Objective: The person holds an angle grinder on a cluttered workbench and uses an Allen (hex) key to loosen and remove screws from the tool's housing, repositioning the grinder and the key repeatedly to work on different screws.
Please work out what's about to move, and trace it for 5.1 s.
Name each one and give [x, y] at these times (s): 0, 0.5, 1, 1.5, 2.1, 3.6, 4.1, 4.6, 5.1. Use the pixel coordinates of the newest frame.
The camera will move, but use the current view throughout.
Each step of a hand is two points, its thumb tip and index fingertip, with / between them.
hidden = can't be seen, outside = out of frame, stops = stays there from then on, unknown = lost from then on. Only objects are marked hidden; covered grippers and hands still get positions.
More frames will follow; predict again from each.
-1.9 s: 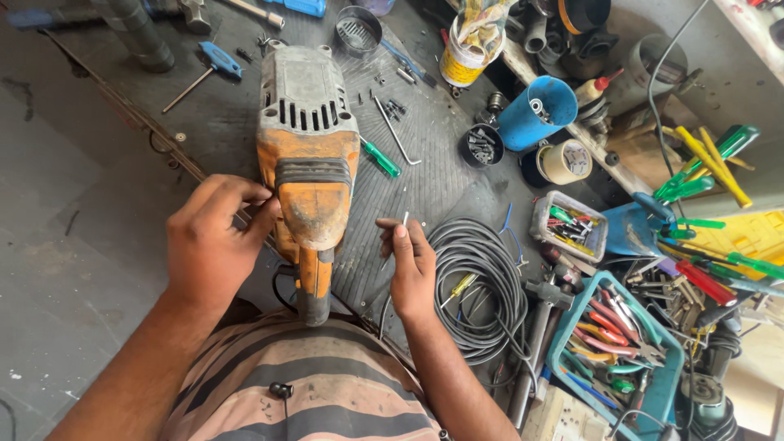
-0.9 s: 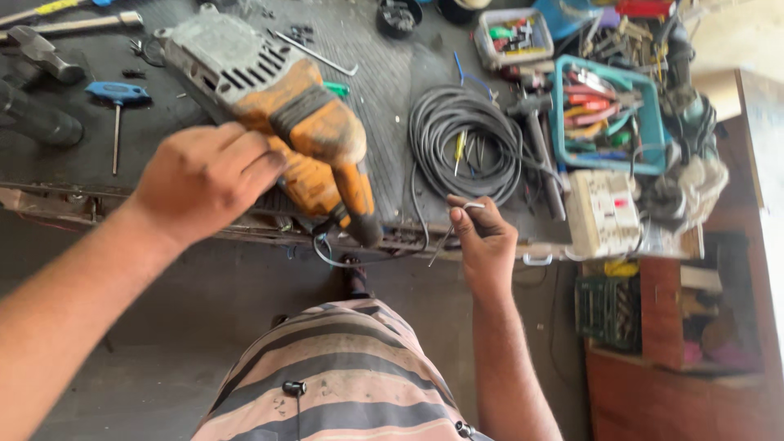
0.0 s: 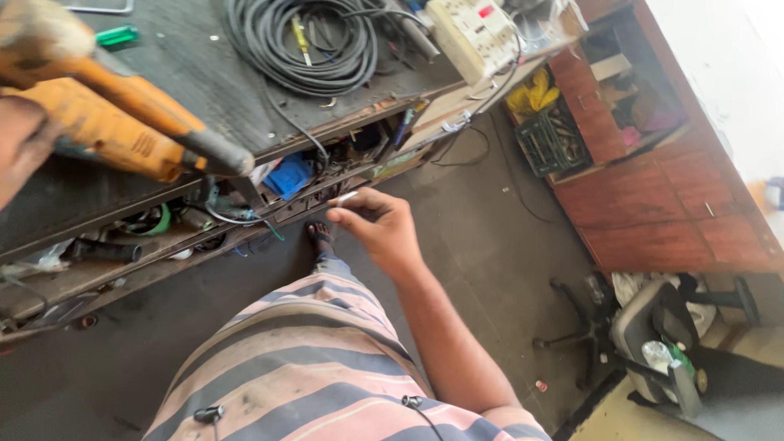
orange and grey power tool: [80, 86] [44, 80] [44, 80] [54, 73] [62, 90] [69, 85] [65, 82] [64, 85] [60, 86]
silver L-shaped hex key: [312, 211] [267, 216] [139, 155] [113, 135] [153, 142] [149, 147] [144, 150] [130, 144] [155, 156]
left hand: [122, 88]/[105, 91] [73, 138]/[60, 146] [63, 134]/[92, 127] [59, 110]/[89, 107] [128, 142]/[155, 129] [146, 143]/[162, 141] [141, 141]/[159, 138] [135, 140]/[151, 133] [131, 142]/[148, 137]
right hand: [330, 213]/[331, 204] [301, 218]/[295, 207] [207, 180]/[181, 159] [189, 162]/[162, 137] [225, 136]/[228, 191] [210, 173]/[245, 185] [187, 151]/[228, 188] [157, 162]/[176, 215] [202, 148]/[216, 185]

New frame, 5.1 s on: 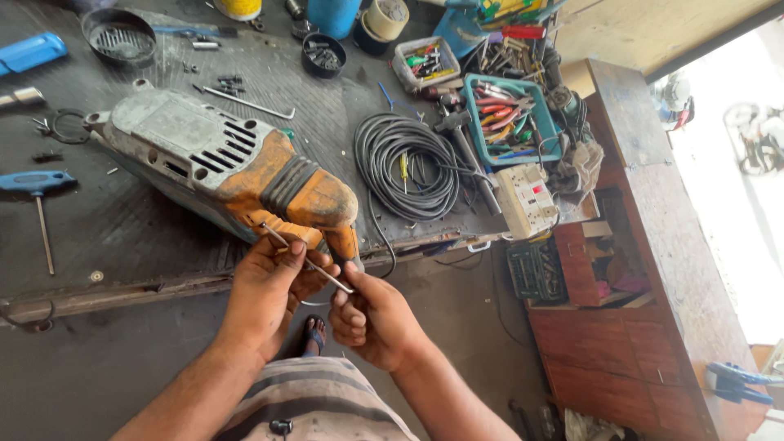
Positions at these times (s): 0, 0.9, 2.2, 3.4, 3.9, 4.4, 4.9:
right hand: [351, 267]/[338, 290] [347, 277]/[346, 296] [349, 267]/[340, 297] [335, 294]/[359, 288] [331, 312]/[355, 291] [341, 295]/[355, 287] [322, 319]/[350, 285]

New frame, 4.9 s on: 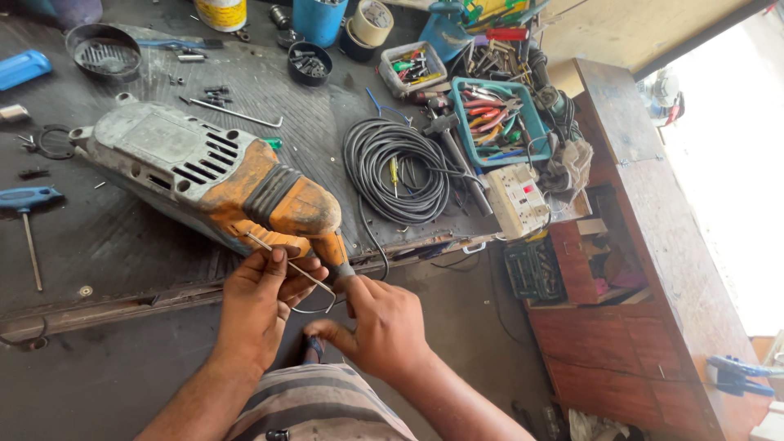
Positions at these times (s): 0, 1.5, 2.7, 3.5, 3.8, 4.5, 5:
silver L-shaped hex key: [293, 265] [302, 261] [307, 256] [314, 249] [304, 256] stops
left hand: [279, 252]/[297, 251] [299, 261]/[311, 260] [303, 250]/[320, 256] [274, 229]/[296, 238] [268, 227]/[292, 242] [272, 238]/[288, 246] [271, 237]/[290, 252]
right hand: [310, 327]/[339, 292] [333, 306]/[350, 290] [344, 288]/[356, 284] [327, 297]/[356, 277] [328, 276]/[344, 278] [328, 298]/[340, 282] [347, 271]/[335, 294]

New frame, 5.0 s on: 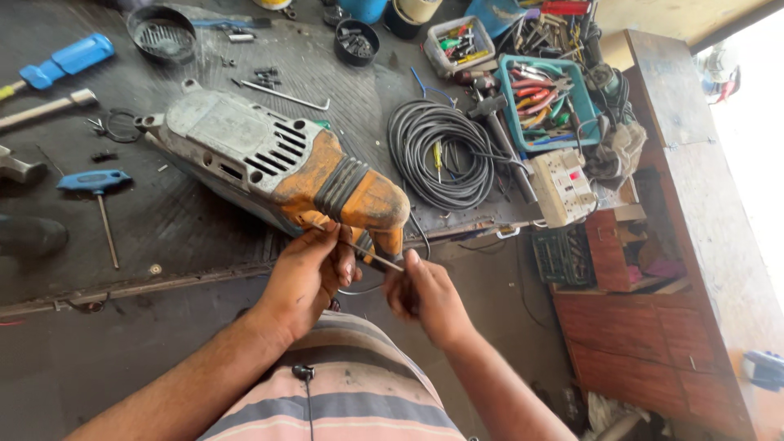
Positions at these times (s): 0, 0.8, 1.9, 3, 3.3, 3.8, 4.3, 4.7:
left hand: [329, 225]/[347, 240] [343, 237]/[359, 250] [335, 233]/[352, 249] [332, 234]/[347, 245] [332, 232]/[346, 244] [329, 230]/[341, 241] [341, 242]/[363, 257] [348, 246]/[362, 259]
right hand: [402, 260]/[388, 281] [388, 292]/[402, 272] [383, 285]/[403, 283] [395, 264]/[381, 290] [394, 267]/[388, 299] [379, 286]/[398, 269] [396, 267]/[389, 290] [383, 284]/[380, 314]

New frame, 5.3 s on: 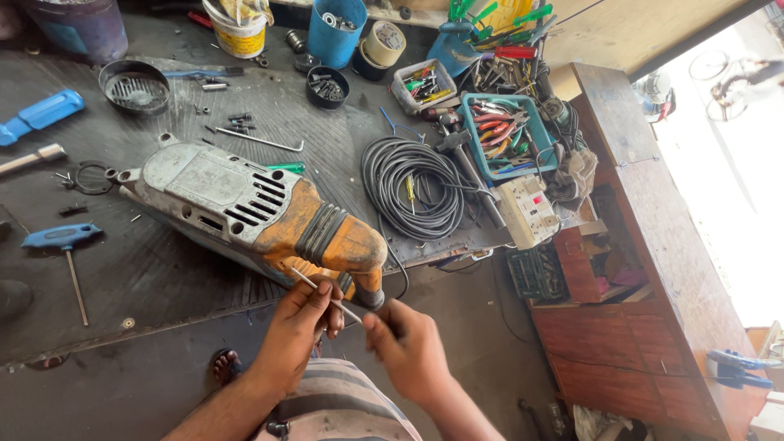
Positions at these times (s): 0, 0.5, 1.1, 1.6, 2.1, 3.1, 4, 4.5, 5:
orange and grey power tool: [261, 214] [259, 215] [259, 217] [260, 217] [264, 234] stops
silver L-shaped hex key: [331, 298] [333, 301] [335, 296] [331, 300] [334, 303] hidden hidden hidden outside
small dark screw: hidden hidden hidden hidden hidden hidden hidden [267, 120] [295, 217]
left hand: [324, 283]/[338, 296] [315, 281]/[332, 294] [317, 287]/[336, 295] [342, 302]/[363, 315] [351, 305]/[362, 331] [205, 260]/[194, 260] [204, 393]/[215, 396] outside [211, 435]/outside
right hand: [367, 318]/[376, 316] [353, 337]/[374, 303] [365, 317]/[371, 327] [377, 330]/[367, 369] [381, 331]/[361, 363] [394, 274]/[401, 271] [207, 126]/[201, 125] [238, 118]/[233, 111] [309, 220]/[300, 214]

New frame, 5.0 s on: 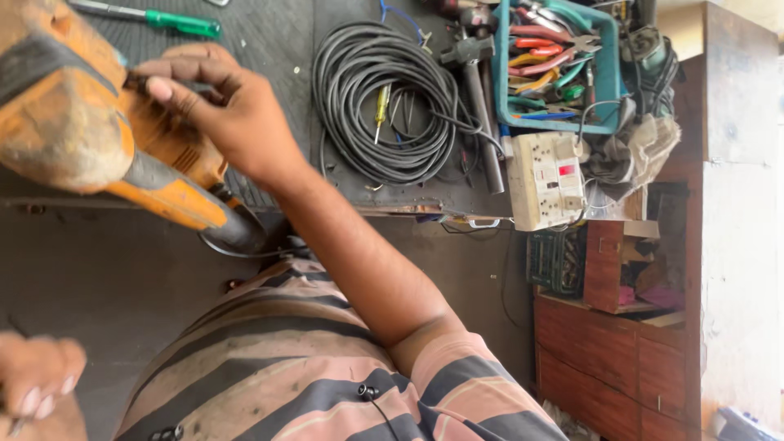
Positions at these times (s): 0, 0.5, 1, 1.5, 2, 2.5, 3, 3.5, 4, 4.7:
silver L-shaped hex key: [15, 423] [38, 322] [129, 343] [169, 313] [189, 281] [265, 246] [258, 169] [241, 162] stops
small dark screw: [132, 81] [174, 100] [172, 107] [165, 106] [171, 113] [175, 110] [172, 110] [173, 113] [173, 119] [169, 119]
left hand: outside/[19, 372] [41, 333]/[117, 324] [138, 347]/[185, 324] [179, 320]/[223, 297] [200, 288]/[242, 272] [267, 269]/[294, 270] [270, 180]/[295, 165] [248, 166]/[267, 146] [246, 168]/[265, 146] [244, 167]/[257, 140]
right hand: [158, 93]/[151, 81] [195, 103]/[183, 93] [187, 115]/[179, 105] [179, 115]/[177, 101] [182, 117]/[181, 102] [186, 118]/[187, 106] [188, 118]/[175, 103] [191, 118]/[175, 105] [190, 120]/[176, 104] [221, 112]/[213, 92]

